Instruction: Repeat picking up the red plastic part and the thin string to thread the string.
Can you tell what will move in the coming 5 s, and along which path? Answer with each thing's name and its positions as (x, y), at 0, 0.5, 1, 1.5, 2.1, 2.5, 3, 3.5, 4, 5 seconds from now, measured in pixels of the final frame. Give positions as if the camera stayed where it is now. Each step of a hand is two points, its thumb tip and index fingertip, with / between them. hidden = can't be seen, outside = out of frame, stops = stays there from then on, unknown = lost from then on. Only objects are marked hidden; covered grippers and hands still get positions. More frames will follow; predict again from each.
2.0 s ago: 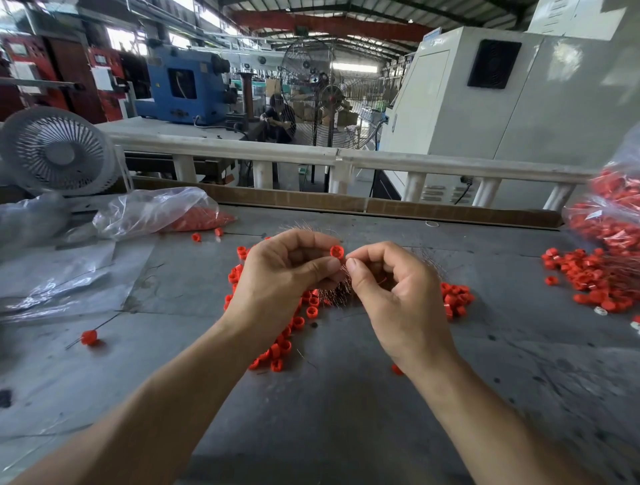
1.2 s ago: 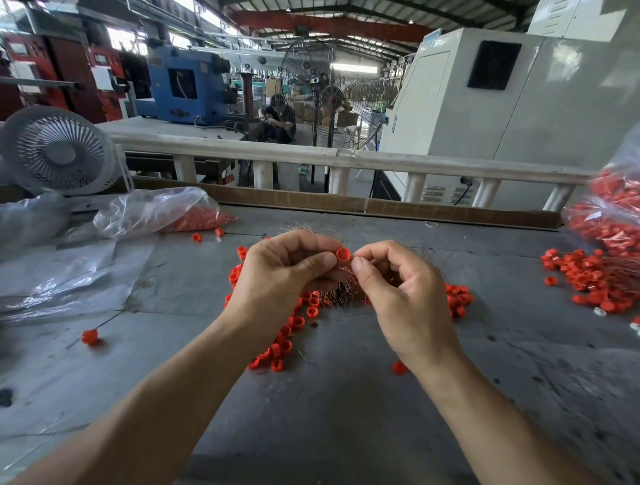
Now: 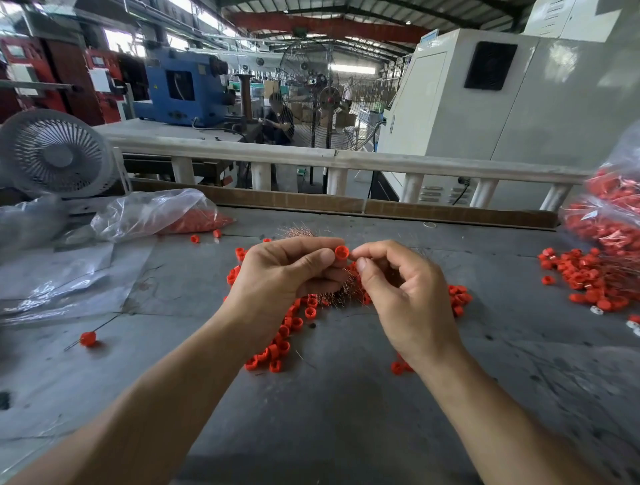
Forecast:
small red plastic insert: hidden hidden hidden hidden hidden (370, 261) (356, 257) (354, 256) (353, 252) (346, 255)
right hand: (360, 261)/(350, 258) (361, 262)/(348, 251) (354, 274)/(339, 251) (407, 263)/(402, 261) (366, 294)/(362, 288) (370, 262)/(374, 262) (359, 264)/(356, 254) (357, 259)/(354, 252) (356, 256)/(355, 253) (351, 263)/(350, 260)

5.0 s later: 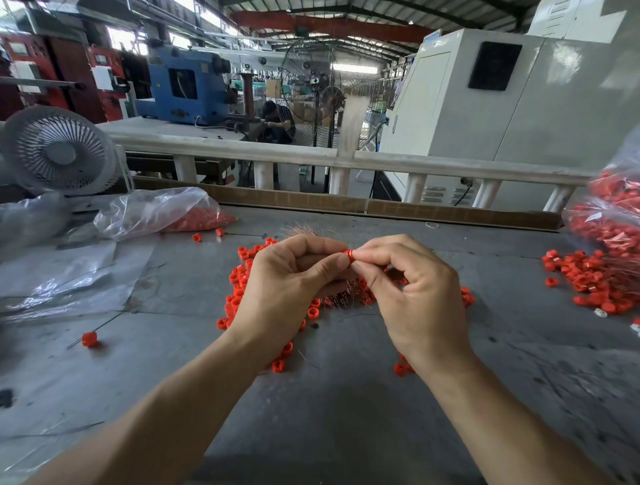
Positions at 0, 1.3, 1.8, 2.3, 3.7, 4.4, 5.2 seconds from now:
red plastic cap: (347, 255) (350, 260) (349, 262) (338, 270) (386, 263) hidden hidden
left hand: (346, 259)/(349, 249) (336, 260)/(342, 266) (338, 258)/(341, 263) (329, 248)/(342, 257) (297, 245)/(303, 248) (307, 274)/(311, 280) (326, 309)/(315, 301)
right hand: (356, 263)/(355, 260) (349, 265)/(356, 265) (344, 268)/(348, 255) (334, 275)/(338, 258) (385, 266)/(383, 259) (445, 278)/(446, 270) (365, 289)/(368, 290)

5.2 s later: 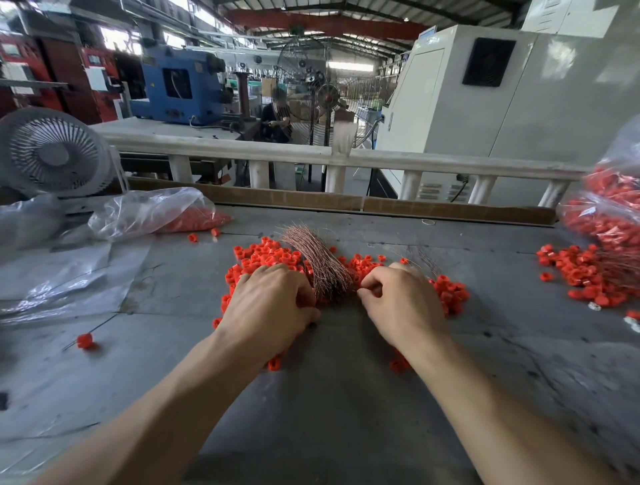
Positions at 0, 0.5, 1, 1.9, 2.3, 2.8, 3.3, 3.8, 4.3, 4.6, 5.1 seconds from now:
red plastic cap: hidden hidden hidden hidden (327, 266) (331, 256) (332, 250) (333, 254) (331, 253) (334, 251) (336, 255)
thin copper string: hidden (356, 278) (357, 270) (367, 254) (372, 246) (362, 251) (350, 259) (344, 261) (340, 265) stops
left hand: (321, 308)/(310, 300) (319, 308)/(311, 296) (319, 306)/(309, 298) (319, 298)/(308, 291) (329, 272)/(330, 262) (336, 262)/(339, 247) (332, 261)/(339, 240) (339, 267)/(345, 244) (337, 266)/(337, 244) (336, 266)/(334, 246) (335, 267)/(334, 251)
right hand: (360, 287)/(364, 288) (373, 278)/(367, 275) (381, 270)/(373, 270) (388, 241)/(393, 245) (393, 240)/(383, 238) (378, 247)/(366, 247) (362, 252)/(352, 239) (354, 256)/(346, 255) (348, 260)/(342, 259) (347, 261)/(341, 261) (348, 263)/(342, 266)

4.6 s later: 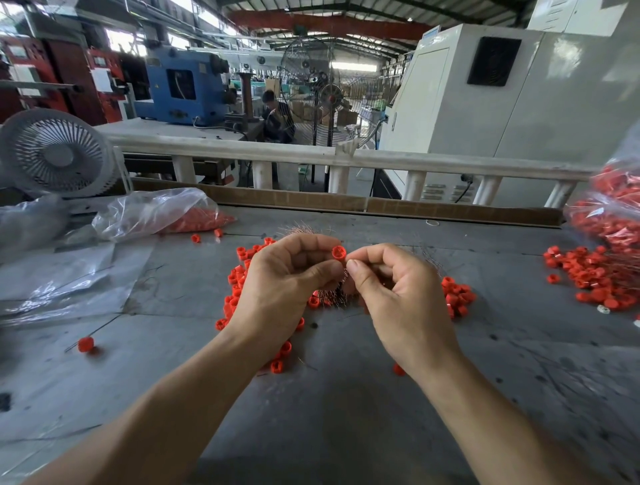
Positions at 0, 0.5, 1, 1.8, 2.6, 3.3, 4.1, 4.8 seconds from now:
left hand: (341, 268)/(340, 247) (340, 269)/(339, 252) (333, 261)/(341, 255) (334, 263)/(342, 250) (337, 256)/(350, 251) (326, 251)/(334, 248) (331, 254)/(339, 252) (332, 257)/(340, 254)
right hand: (352, 262)/(346, 263) (353, 265)/(347, 267) (358, 261)/(355, 263) (355, 264)/(351, 268) (358, 268)/(348, 249) (391, 285)/(390, 290) (373, 266)/(377, 268) (368, 257)/(367, 255)

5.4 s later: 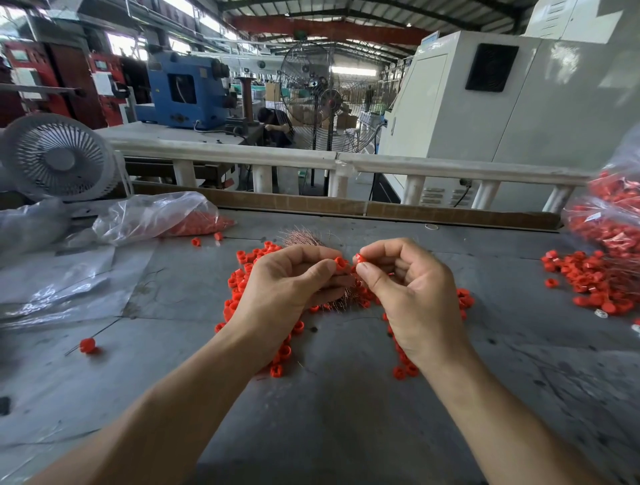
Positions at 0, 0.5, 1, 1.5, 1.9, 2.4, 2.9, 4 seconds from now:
red plastic cap: (341, 263) (343, 266) (340, 266) (338, 266) (339, 268) (340, 268) (340, 270) (330, 282)
small red plastic insert: (358, 259) (348, 264) (343, 266) (340, 266) hidden hidden hidden hidden
left hand: (331, 263)/(339, 260) (336, 269)/(343, 263) (332, 267)/(340, 264) (332, 268)/(338, 266) (333, 270)/(341, 270) (332, 266)/(345, 269) (332, 270)/(344, 274) (326, 248)/(341, 261)
right hand: (358, 266)/(362, 256) (350, 271)/(349, 264) (349, 272)/(344, 264) (344, 273)/(341, 265) (342, 274)/(343, 268) (339, 276)/(343, 266) (340, 274)/(345, 270) (320, 281)/(329, 270)

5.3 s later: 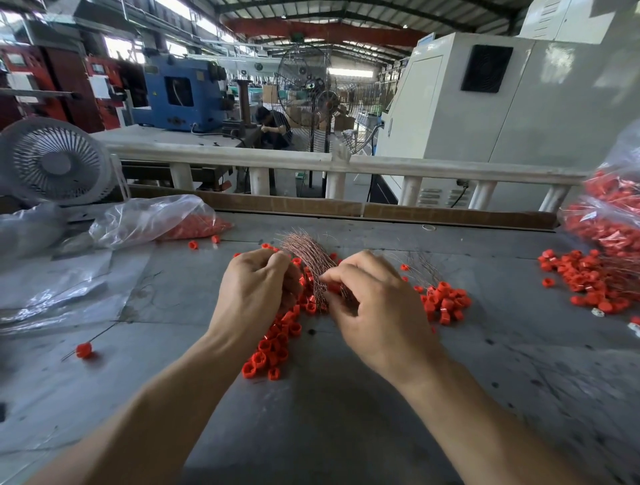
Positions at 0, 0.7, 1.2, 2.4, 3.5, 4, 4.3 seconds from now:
red plastic cap: (333, 287) (445, 274) hidden hidden hidden hidden hidden
thin copper string: hidden hidden hidden (334, 281) (326, 266) (343, 260) (339, 263)
left hand: (281, 256)/(297, 278) (300, 265)/(305, 281) (301, 286)/(302, 281) (317, 286)/(323, 275) (322, 255)/(320, 258) (311, 320)/(300, 314) (311, 329)/(301, 315)
right hand: (328, 290)/(327, 279) (432, 266)/(434, 270) (434, 273)/(441, 278) (340, 281)/(349, 287) (335, 275)/(335, 283) (357, 267)/(354, 274) (352, 271)/(349, 278)

